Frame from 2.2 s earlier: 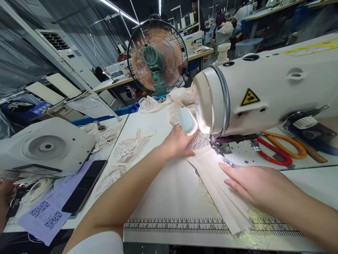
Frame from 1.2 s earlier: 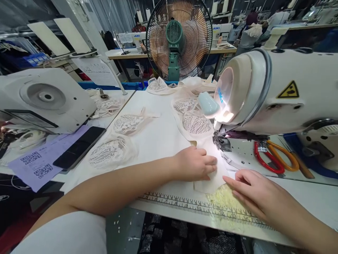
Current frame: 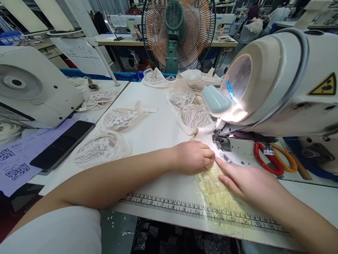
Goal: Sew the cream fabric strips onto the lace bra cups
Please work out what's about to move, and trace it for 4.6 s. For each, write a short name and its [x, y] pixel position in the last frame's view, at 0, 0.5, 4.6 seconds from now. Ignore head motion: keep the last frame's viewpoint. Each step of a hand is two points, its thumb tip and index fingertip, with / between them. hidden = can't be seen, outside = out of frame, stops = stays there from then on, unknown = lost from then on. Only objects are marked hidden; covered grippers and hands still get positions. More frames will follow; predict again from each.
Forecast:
cream lace bra: [193, 118] [192, 117] [194, 132]
cream lace bra: [109, 134] [109, 134] outside
left hand: [208, 170]/[211, 164] [206, 155]/[209, 152] [124, 253]/[142, 204]
right hand: [222, 174]/[214, 158] [218, 173]/[214, 157] outside/[233, 231]

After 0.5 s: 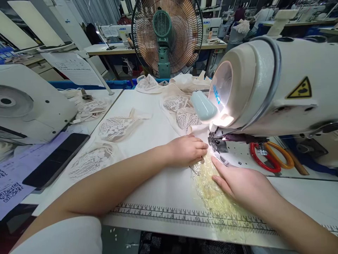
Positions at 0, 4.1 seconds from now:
cream lace bra: [186, 121] [181, 142]
cream lace bra: [103, 145] outside
left hand: [202, 159]/[206, 156] outside/[137, 219]
right hand: [216, 176]/[212, 159] outside/[234, 238]

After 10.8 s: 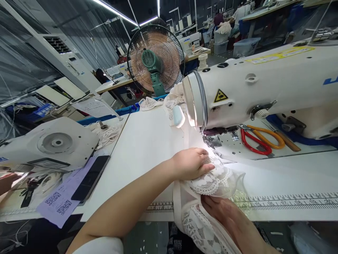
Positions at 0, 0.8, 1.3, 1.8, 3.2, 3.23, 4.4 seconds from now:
cream lace bra: [203, 194] [197, 187] [193, 184] [194, 193] [184, 175] [184, 175] [182, 160]
left hand: [214, 168]/[208, 164] [208, 159]/[202, 152] [200, 158]/[199, 144] [199, 182]/[201, 182] [205, 162]/[207, 158] [205, 162]/[208, 158] [197, 146]/[204, 146]

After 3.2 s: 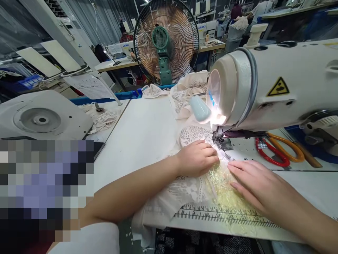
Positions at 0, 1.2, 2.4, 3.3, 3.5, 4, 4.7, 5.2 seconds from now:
cream lace bra: [189, 176] [186, 159] [187, 168] [200, 168] [200, 168] [202, 165] [202, 154] [202, 150]
left hand: [215, 165]/[217, 161] [205, 145]/[212, 147] [207, 148]/[202, 146] [205, 155]/[207, 153] [205, 155]/[207, 152] [204, 153]/[208, 148] [207, 165]/[201, 140] [205, 156]/[201, 135]
right hand: [233, 182]/[226, 170] [226, 170]/[220, 158] [206, 200]/[198, 178] [223, 173]/[215, 165] [223, 173]/[215, 165] [224, 169]/[216, 161] [224, 164]/[220, 162] [227, 169]/[219, 162]

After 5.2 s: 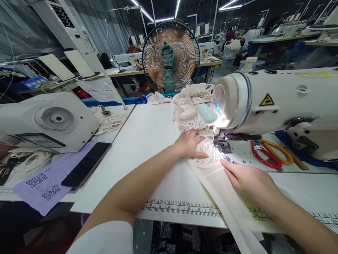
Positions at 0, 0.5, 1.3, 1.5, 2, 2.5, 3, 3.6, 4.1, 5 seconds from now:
cream lace bra: [205, 152] [202, 148] [203, 140] [202, 138] [202, 136] [202, 136] [201, 135] [200, 132] [200, 131] [200, 128]
left hand: [208, 158]/[204, 139] [204, 146]/[203, 135] [205, 161]/[209, 153] [203, 158]/[209, 152] [209, 161]/[208, 153] [219, 180]/[208, 157] [223, 178]/[207, 154] [223, 169]/[206, 147] [226, 182]/[219, 164] [226, 190]/[219, 184]
right hand: [228, 169]/[220, 163] [226, 166]/[218, 156] [230, 172]/[219, 159] [229, 170]/[220, 165] [218, 177]/[212, 168] [220, 180]/[214, 173] [223, 175]/[220, 172] [229, 169]/[226, 169] [241, 177]/[233, 173] [239, 181]/[230, 179]

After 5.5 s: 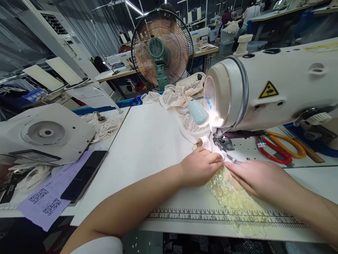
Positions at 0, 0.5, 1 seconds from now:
left hand: [218, 170]/[221, 165] [215, 168]/[220, 162] [214, 163]/[217, 157]
right hand: [233, 172]/[227, 169] [229, 173]/[224, 158] [227, 172]/[224, 156]

